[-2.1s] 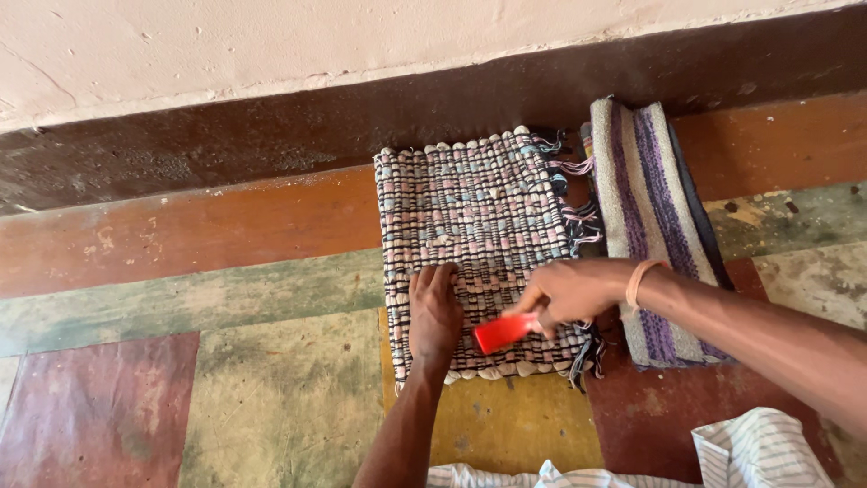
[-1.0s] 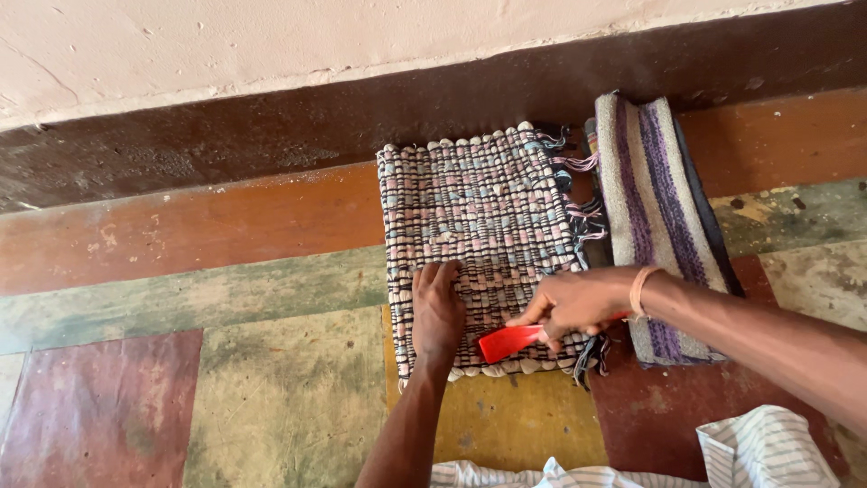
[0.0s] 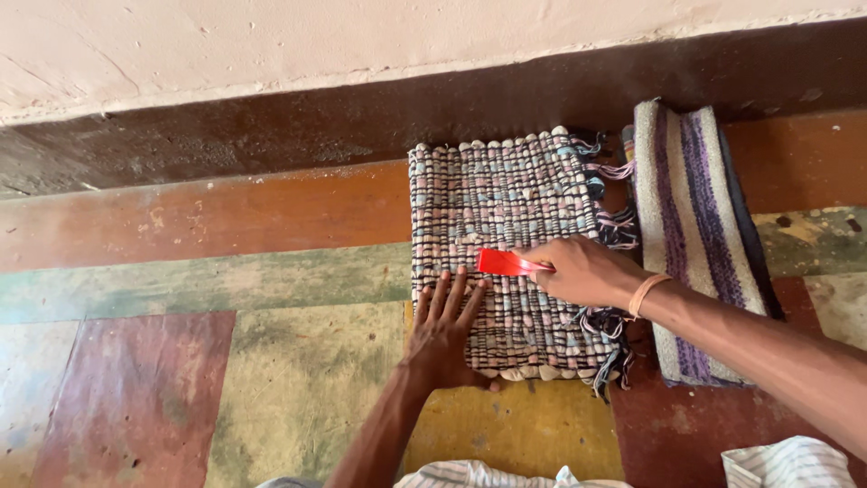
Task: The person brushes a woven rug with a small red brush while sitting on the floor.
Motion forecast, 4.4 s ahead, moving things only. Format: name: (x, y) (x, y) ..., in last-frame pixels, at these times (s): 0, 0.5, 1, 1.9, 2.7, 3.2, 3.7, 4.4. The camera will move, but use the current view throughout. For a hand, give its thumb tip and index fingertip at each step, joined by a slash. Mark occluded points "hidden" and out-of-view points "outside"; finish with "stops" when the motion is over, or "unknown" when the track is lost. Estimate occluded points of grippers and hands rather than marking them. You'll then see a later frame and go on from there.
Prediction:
small red brush: (532, 267) (531, 328) (531, 340) (528, 328) (525, 309) (525, 313) (519, 302) (519, 311)
left hand: (499, 396)/(482, 279) (467, 391)/(470, 278) (472, 389)/(471, 279) stops
right hand: (542, 275)/(531, 271) (551, 335)/(526, 324) (557, 349)/(567, 355) (551, 332)/(546, 345) (542, 320)/(526, 321) (548, 321)/(535, 328) (539, 309)/(515, 301) (541, 326)/(518, 322)

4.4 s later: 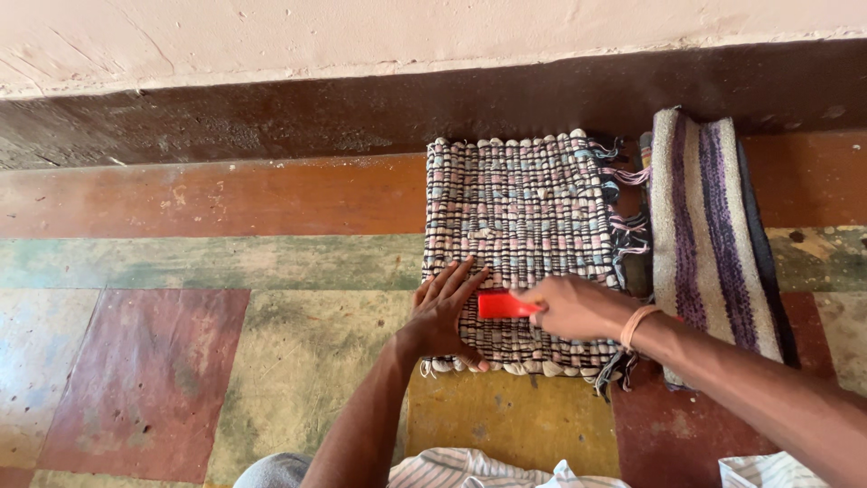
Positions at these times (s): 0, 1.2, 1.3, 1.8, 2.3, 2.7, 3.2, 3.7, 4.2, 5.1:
small red brush: (532, 306) (531, 318) (530, 339) (518, 317) (514, 304) (506, 313) (498, 334) (489, 342) (483, 349) (482, 335)
left hand: (482, 377)/(486, 271) (460, 316)/(491, 276) (467, 321)/(489, 280) (460, 303)/(500, 262) (455, 294)/(498, 260) (458, 289)/(496, 262) (460, 288)/(497, 256) (463, 290)/(495, 258) stops
right hand: (553, 322)/(530, 317) (555, 333)/(533, 336) (555, 345)/(529, 348) (543, 323)/(509, 312) (535, 312)/(507, 299) (535, 319)/(504, 312) (522, 338)/(503, 342) (523, 344)/(475, 332) (521, 350)/(472, 332) (508, 345)/(465, 314)

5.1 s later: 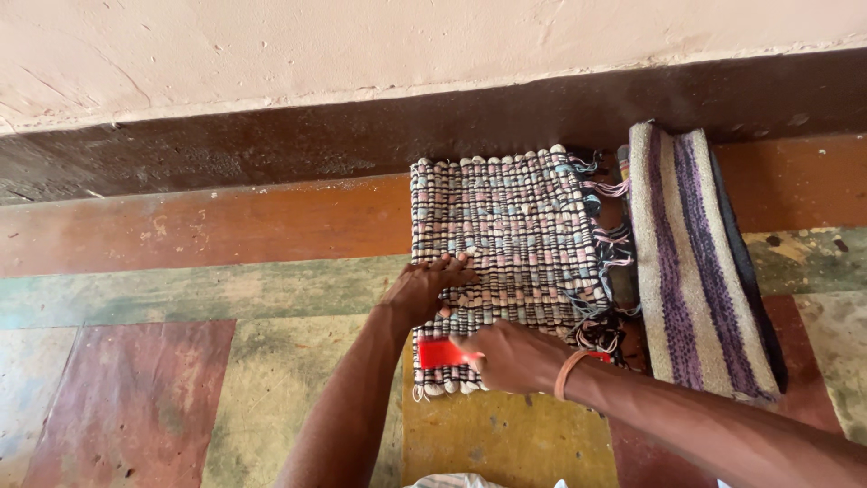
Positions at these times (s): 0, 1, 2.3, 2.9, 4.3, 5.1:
small red brush: (471, 352) (526, 290) (558, 306) (572, 307) (586, 352) (589, 345)
left hand: (449, 310)/(477, 274) (447, 312)/(478, 271) (450, 316)/(478, 272) (449, 314)/(477, 274) (483, 313)/(472, 274) (472, 315)/(463, 270)
right hand: (498, 361)/(453, 332) (546, 301)/(518, 289) (575, 317)/(556, 314) (585, 319)/(562, 308) (614, 367)/(569, 351) (619, 354)/(573, 342)

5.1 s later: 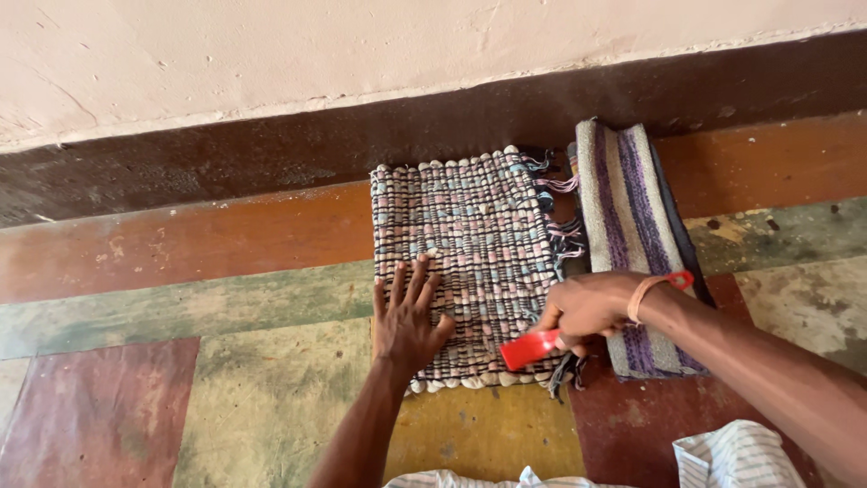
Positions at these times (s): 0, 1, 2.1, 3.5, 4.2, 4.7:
small red brush: (555, 339) (548, 261) (594, 368) (562, 325) (536, 299) (551, 344)
multicolored woven rug with tassels: (465, 268) (444, 277) stops
left hand: (444, 318)/(433, 274) (479, 300)/(456, 263) (476, 301)/(452, 265) (477, 300)/(451, 265) (477, 299)/(452, 264) (469, 300)/(452, 264)
right hand: (582, 346)/(541, 337) (566, 269)/(546, 249) (615, 368)/(584, 370) (589, 337)/(550, 328) (553, 319)/(518, 289) (583, 346)/(532, 342)

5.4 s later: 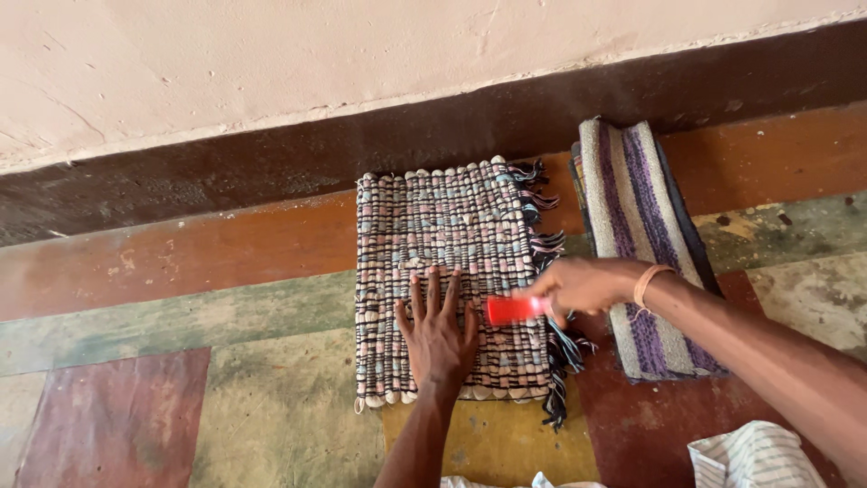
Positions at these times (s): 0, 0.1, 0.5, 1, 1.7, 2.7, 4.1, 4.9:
small red brush: (540, 306) (538, 265) (548, 323) (546, 276) (552, 275) (521, 264) (521, 317) (520, 307)
left hand: (471, 303)/(455, 269) (471, 303)/(454, 270) (471, 304)/(454, 268) (471, 305)/(454, 269) (474, 304)/(455, 269) (479, 306)/(452, 273) (477, 323)/(445, 285) (478, 323)/(444, 283)
right hand: (559, 318)/(517, 300) (553, 283)/(523, 258) (574, 329)/(533, 317) (561, 285)/(529, 262) (552, 289)/(529, 267) (530, 278)/(508, 246) (503, 312)/(491, 295) (501, 305)/(491, 284)

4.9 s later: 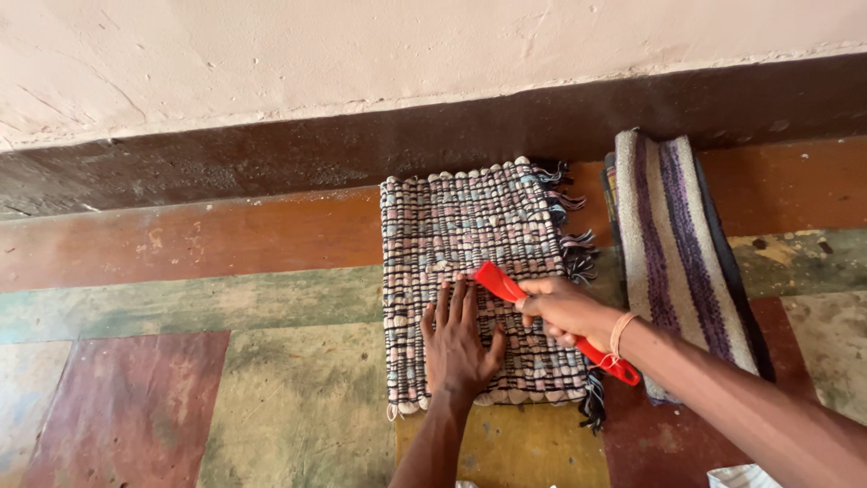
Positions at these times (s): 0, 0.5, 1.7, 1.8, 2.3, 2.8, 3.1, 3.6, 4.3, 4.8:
small red brush: (542, 313) (563, 281) (573, 275) (577, 269) (543, 288) (529, 277) (567, 274) (537, 298) (541, 303) (547, 305)
right hand: (523, 310)/(513, 288) (554, 266)/(543, 248) (560, 266)/(549, 239) (566, 260)/(560, 231) (530, 285)/(513, 257) (516, 264)/(516, 225) (553, 268)/(542, 237) (524, 303)/(507, 264) (527, 304)/(512, 273) (543, 298)/(532, 271)

